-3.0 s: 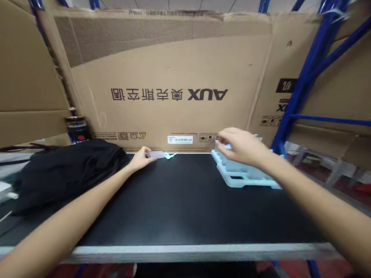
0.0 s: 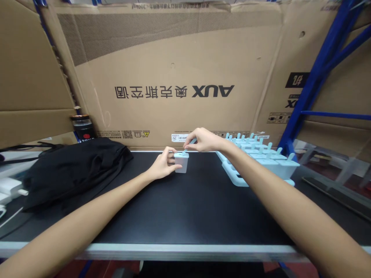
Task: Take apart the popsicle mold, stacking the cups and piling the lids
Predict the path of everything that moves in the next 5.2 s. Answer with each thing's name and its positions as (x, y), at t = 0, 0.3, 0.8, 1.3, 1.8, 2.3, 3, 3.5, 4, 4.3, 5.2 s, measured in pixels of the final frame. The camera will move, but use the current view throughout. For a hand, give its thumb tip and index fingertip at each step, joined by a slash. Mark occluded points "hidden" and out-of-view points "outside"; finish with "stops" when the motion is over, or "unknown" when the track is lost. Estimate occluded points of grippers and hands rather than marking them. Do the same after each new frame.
translucent popsicle cup: (181, 164) (181, 163) (187, 162) (243, 166) (245, 170) (246, 170) (250, 171) stops
blue popsicle lid with stick: (181, 154) (182, 154) (186, 152) (245, 155) (246, 161) (248, 161) (252, 162) stops
left hand: (182, 166)/(176, 155) (182, 167)/(175, 155) (187, 166)/(181, 151) (245, 178)/(236, 157) (245, 181)/(237, 166) (246, 181)/(237, 179) (245, 184)/(245, 181) (244, 184)/(241, 178) (235, 185)/(229, 186) (236, 185)/(231, 187) (243, 185)/(235, 185)
right hand: (189, 147)/(186, 151) (190, 145)/(184, 148) (188, 158)/(186, 151) (252, 160)/(245, 154) (250, 162)/(249, 160) (253, 164)/(251, 163) (290, 166)/(299, 161) (282, 172)/(299, 181) (283, 178)/(296, 183) (284, 180)/(294, 185) (279, 171)/(290, 175)

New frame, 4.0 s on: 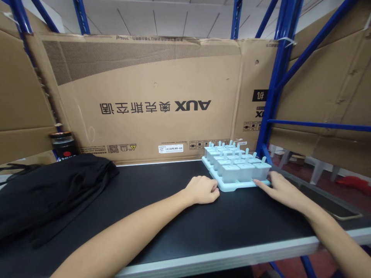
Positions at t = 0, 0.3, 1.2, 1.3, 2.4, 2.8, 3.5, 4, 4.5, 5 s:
translucent popsicle cup: (261, 173) (261, 173) (261, 173) (259, 172) (258, 139) (179, 155) (175, 164) (152, 172) (139, 166) (139, 164)
blue popsicle lid with stick: (262, 164) (262, 164) (262, 164) (260, 165) (258, 128) (169, 160) (162, 166) stops
translucent popsicle cup: (246, 175) (246, 175) (246, 175) (246, 175) (246, 175) (246, 175) (246, 175) (246, 175) (246, 175) (238, 175)
left hand: (216, 191)/(211, 193) (216, 191)/(212, 194) (222, 190)/(215, 191) (222, 190)/(215, 191) (183, 180)/(181, 181) (156, 168)/(156, 164) (159, 171)/(160, 167) (148, 170)/(150, 165) (134, 166)/(134, 166) (136, 168)/(134, 165)
right hand: (255, 180)/(266, 184) (255, 182)/(265, 185) (252, 174)/(262, 176) (252, 174)/(262, 175) (244, 143)/(255, 138) (174, 161)/(180, 151) (176, 169)/(179, 163) (154, 168)/(154, 159) (241, 176)/(251, 170) (234, 175)/(246, 179)

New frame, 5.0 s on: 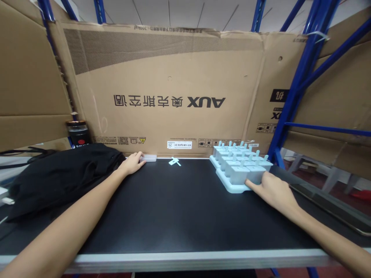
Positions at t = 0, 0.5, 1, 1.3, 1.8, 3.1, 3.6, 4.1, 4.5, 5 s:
translucent popsicle cup: (238, 178) (238, 178) (238, 178) (238, 178) (238, 178) (238, 176) (243, 170) (189, 154) (192, 154) (180, 163)
blue popsicle lid with stick: (239, 168) (239, 168) (239, 168) (239, 168) (239, 168) (238, 168) (244, 161) (186, 150) (177, 161) hidden
translucent popsicle cup: (255, 177) (230, 149) (185, 151) (184, 152) (161, 167) (149, 163) stops
blue popsicle lid with stick: (257, 168) (226, 138) (174, 157) (183, 161) stops
right hand: (246, 177)/(259, 182) (234, 153)/(238, 152) (182, 156)/(189, 150) (180, 155)/(188, 149) (163, 172)/(163, 162) (229, 176)/(243, 182) (233, 170)/(245, 175) (187, 162)/(193, 152) (187, 159)/(194, 151) (180, 170)/(180, 162)

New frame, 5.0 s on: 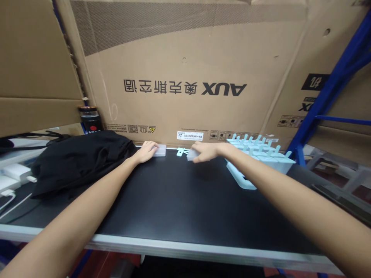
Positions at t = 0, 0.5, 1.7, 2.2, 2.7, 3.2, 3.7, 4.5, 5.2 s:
translucent popsicle cup: (192, 154) (153, 160) (157, 160) stops
translucent popsicle cup: (283, 167) (283, 167) (283, 167) (286, 168) (296, 165) (255, 143) (214, 142) (174, 143) (160, 146)
blue popsicle lid with stick: (286, 159) (286, 159) (286, 159) (286, 160) (299, 156) (255, 128) (188, 135) (202, 161) (202, 161)
left hand: (156, 147)/(158, 149) (156, 148)/(158, 146) (160, 149)/(161, 151) (164, 144)/(165, 147) (254, 158)/(251, 159) (270, 122)/(260, 131) (189, 136)/(189, 136) (154, 142)/(154, 143) (157, 142)/(155, 138)
right hand: (192, 162)/(191, 153) (158, 163)/(157, 159) unknown

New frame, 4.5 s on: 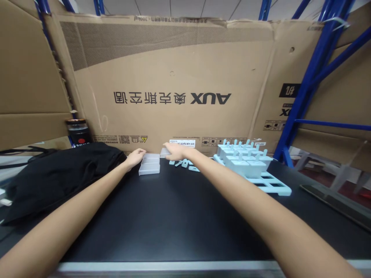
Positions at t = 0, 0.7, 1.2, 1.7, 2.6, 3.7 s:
translucent popsicle cup: (166, 152) (152, 155) stops
translucent popsicle cup: (256, 171) (256, 171) (256, 171) (255, 170) (261, 151) (193, 159)
blue popsicle lid with stick: (257, 163) (257, 163) (257, 163) (256, 163) (265, 139) (181, 161)
left hand: (145, 152)/(146, 152) (148, 152)/(146, 148) (149, 158)/(149, 153) (149, 157)/(149, 152) (149, 144)/(150, 144) (175, 164)/(174, 165)
right hand: (166, 157)/(165, 149) (161, 148)/(156, 144) (255, 166)/(265, 159) (245, 172)/(258, 176) (250, 154)/(259, 152) (188, 162)/(196, 155)

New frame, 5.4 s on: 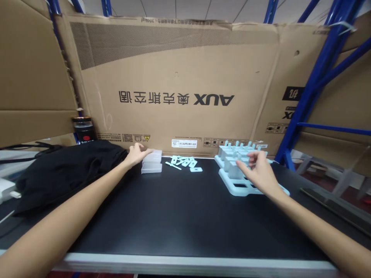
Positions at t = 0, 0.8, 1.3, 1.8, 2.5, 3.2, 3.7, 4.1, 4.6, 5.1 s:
translucent popsicle cup: (235, 171) (240, 166) (207, 160) (202, 159) (203, 162) (151, 160) stops
blue popsicle lid with stick: (235, 163) (241, 159) (204, 153) (184, 160) hidden hidden hidden hidden hidden hidden
popsicle cup with blue lid: (261, 164) (261, 164) (261, 164) (261, 164) (261, 164) (261, 164) (261, 164) (261, 165) (263, 162) (253, 141)
right hand: (237, 161)/(247, 157) (231, 166)/(242, 171) (205, 166)/(210, 159) (204, 166)/(204, 157) (200, 167)/(204, 161) (150, 169)/(153, 161) (251, 151)/(256, 144) (251, 167)/(260, 168) (253, 165)/(266, 163) (244, 144)/(255, 138)

